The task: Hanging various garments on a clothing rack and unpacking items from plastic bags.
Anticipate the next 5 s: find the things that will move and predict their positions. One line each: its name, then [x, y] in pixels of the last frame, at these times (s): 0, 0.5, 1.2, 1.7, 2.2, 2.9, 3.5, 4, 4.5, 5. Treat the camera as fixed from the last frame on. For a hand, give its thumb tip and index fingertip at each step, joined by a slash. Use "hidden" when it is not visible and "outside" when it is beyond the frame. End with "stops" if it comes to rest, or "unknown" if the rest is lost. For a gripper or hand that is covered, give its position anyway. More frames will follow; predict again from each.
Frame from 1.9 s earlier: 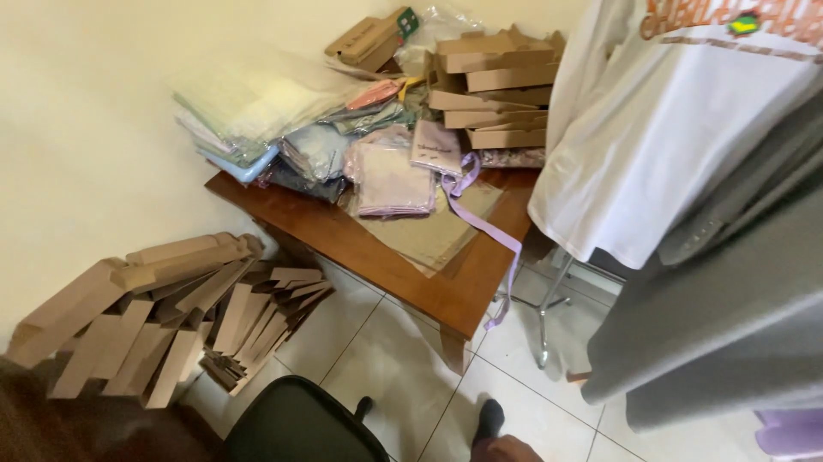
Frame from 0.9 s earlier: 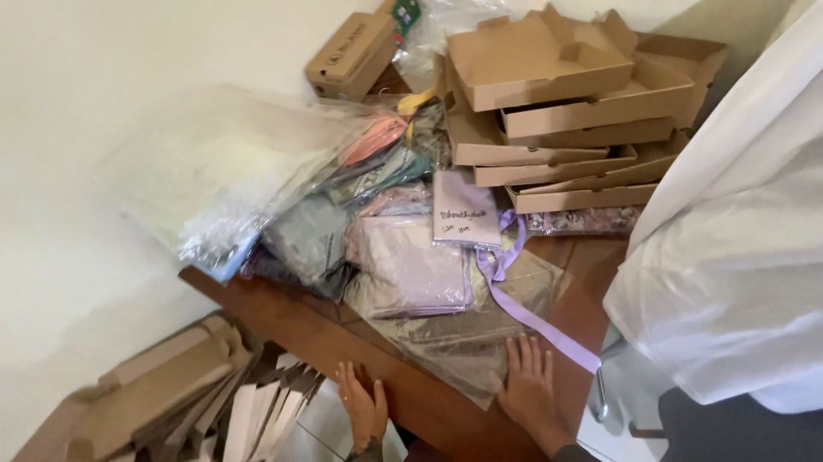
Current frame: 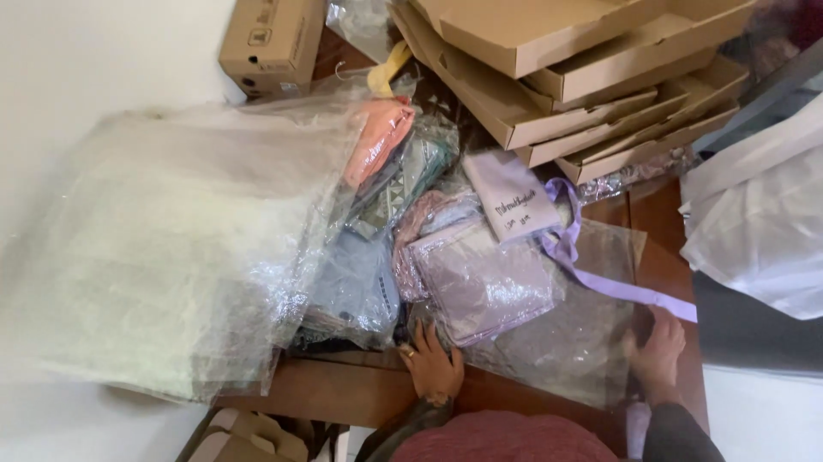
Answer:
lilac garment in clear bag: [486, 278] [476, 283] [553, 335] [627, 342] [615, 333] [633, 335] [633, 335] hidden hidden hidden
pale blue garment in labelled clear bag: [453, 212] [453, 212] [453, 212] [453, 212] [453, 212] [476, 250] [559, 349] [613, 355] [632, 355] [610, 341]
left hand: [454, 347]/[429, 322] [454, 351]/[431, 326] [475, 383]/[464, 358] [484, 397]/[482, 383] [480, 398]/[480, 388] [441, 368]/[443, 345] [495, 306]/[515, 293] [554, 322]/[547, 319] [493, 299]/[495, 284] [348, 283]/[342, 255]
right hand: [621, 334]/[646, 306] [525, 283]/[547, 260] [577, 363]/[595, 360] [605, 353]/[630, 316] [578, 339]/[584, 314] [488, 301]/[474, 264] [628, 373]/[605, 330] [649, 384]/[678, 343] [573, 346]/[596, 308] [567, 340]/[592, 302]

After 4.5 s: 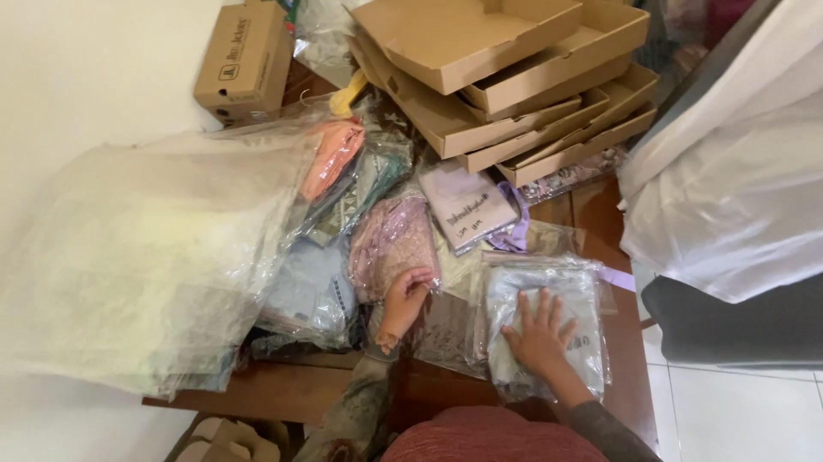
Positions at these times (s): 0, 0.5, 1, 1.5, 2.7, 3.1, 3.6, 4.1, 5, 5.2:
pale blue garment in labelled clear bag: [547, 327] [526, 316] stops
folded navy garment: [296, 346] [296, 346] [296, 346] [296, 346] [281, 370] [380, 347] [465, 311] [446, 301] [482, 309] [508, 298]
clear plastic bag: [296, 346] [296, 346] [296, 346] [296, 346] [276, 372] [371, 344] [472, 309] [476, 297] [491, 312] [455, 304]
left hand: [428, 285]/[430, 272] [285, 272]/[278, 247] [204, 283]/[211, 258] [250, 319]/[251, 298] [292, 375]/[287, 357] [357, 412]/[350, 367] [382, 337]/[382, 301] [364, 315]/[374, 278] [374, 289]/[391, 282] [346, 282]/[363, 277]
right hand: [502, 325]/[523, 290] [498, 321]/[521, 285] [307, 340]/[298, 296] [323, 301]/[288, 268] [331, 281]/[301, 247] [422, 268]/[408, 261] [562, 280]/[566, 268] [644, 271]/[658, 259] [523, 307]/[521, 271] [550, 290]/[555, 259]

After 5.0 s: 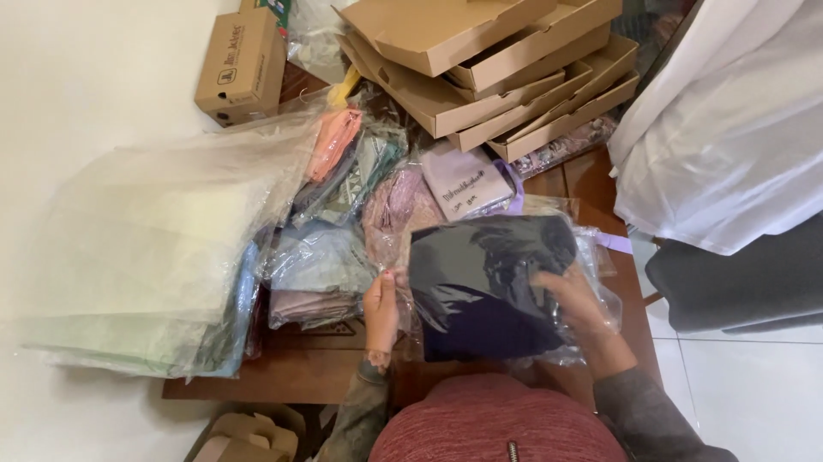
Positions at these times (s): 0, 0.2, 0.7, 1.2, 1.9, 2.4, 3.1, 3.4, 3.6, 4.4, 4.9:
folded navy garment: [492, 286] [517, 275] [533, 290] [528, 296] stops
clear plastic bag: [502, 286] [467, 282] [371, 283] [404, 218] [421, 262] [440, 280] [476, 256] [514, 277] [515, 274] [490, 276] [455, 279]
left hand: [387, 274]/[402, 267] [359, 269]/[375, 264] [262, 274]/[281, 262] [253, 271]/[267, 254] [388, 361]/[373, 328] [417, 388]/[398, 361] [528, 374]/[530, 367] [456, 339]/[466, 330] [435, 334]/[441, 324] [409, 329]/[408, 318] [366, 346]/[366, 316]
right hand: [532, 279]/[528, 247] [557, 264]/[560, 235] [553, 272]/[573, 257] [520, 245]/[501, 234] [534, 264]/[521, 260] [552, 262]/[550, 261] [547, 331]/[542, 331] [574, 350]/[573, 350] [585, 351]/[584, 351] [556, 330]/[558, 318] [507, 271]/[503, 256]

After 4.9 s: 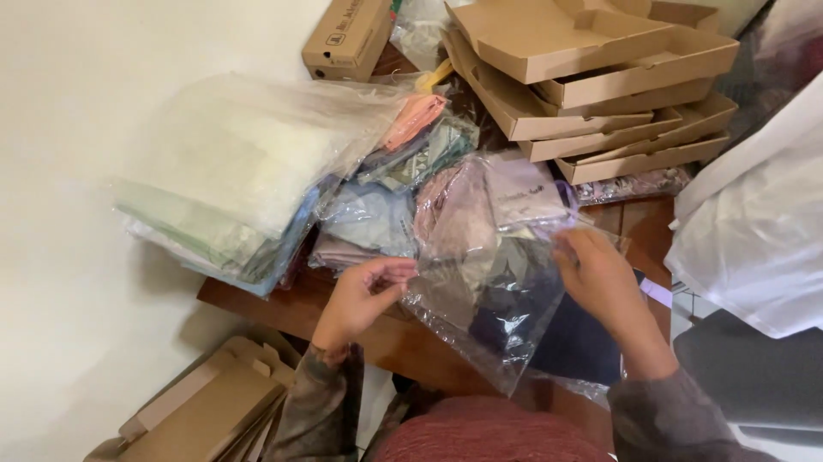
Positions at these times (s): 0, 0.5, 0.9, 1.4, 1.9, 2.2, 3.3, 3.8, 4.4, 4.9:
clear plastic bag: [489, 269] [477, 281] [374, 186] [280, 163] [245, 155] stops
folded pink floral garment: [630, 187] [630, 187] [630, 187] [630, 187] [630, 187] [630, 187] [581, 223] [464, 257] [458, 260] [505, 295]
clear plastic bag: [630, 187] [630, 187] [630, 187] [630, 187] [630, 187] [630, 187] [583, 220] [463, 254] [465, 239] [529, 298]
left hand: [404, 284]/[411, 260] [338, 299]/[342, 280] [200, 202]/[205, 193] [95, 167]/[60, 152] [353, 262]/[360, 256] [439, 285]/[449, 283] [491, 243]/[512, 241] [432, 258]/[437, 253] [408, 250]/[418, 237] [439, 275]/[453, 283]
right hand: [549, 260]/[549, 246] [469, 215]/[462, 217] [470, 155]/[499, 131] [312, 191]/[312, 185] [446, 239]/[443, 236] [587, 227]/[583, 224] [537, 245]/[538, 234] [499, 343]/[495, 336] [564, 213]/[532, 207] [606, 338]/[611, 346]

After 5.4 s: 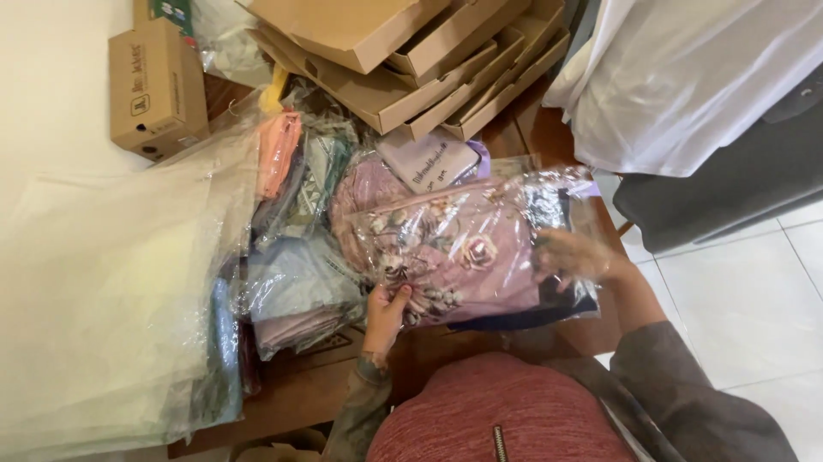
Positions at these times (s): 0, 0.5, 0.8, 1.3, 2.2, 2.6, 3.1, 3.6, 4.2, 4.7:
folded pink floral garment: [453, 254] [443, 264] [450, 227] [558, 216] [515, 258] stops
clear plastic bag: [473, 250] [465, 262] [467, 219] [343, 212] [417, 195] [418, 205] [472, 204] [498, 227] [483, 212] [493, 218]
left hand: [407, 285]/[408, 284] [392, 292]/[389, 272] [348, 265]/[356, 246] [247, 292]/[249, 273] [309, 274]/[315, 255] [306, 275]/[317, 258] [397, 290]/[408, 274] [383, 288]/[397, 280] [388, 288]/[403, 286] [443, 291]/[458, 280]
right hand: [549, 272]/[534, 242] [487, 272]/[485, 242] [501, 220]/[505, 202] [577, 199]/[551, 157] [477, 206]/[474, 195] [500, 226]/[503, 200] [563, 182]/[561, 186] [585, 162]/[590, 158] [581, 236]/[580, 237] [503, 279]/[496, 289]

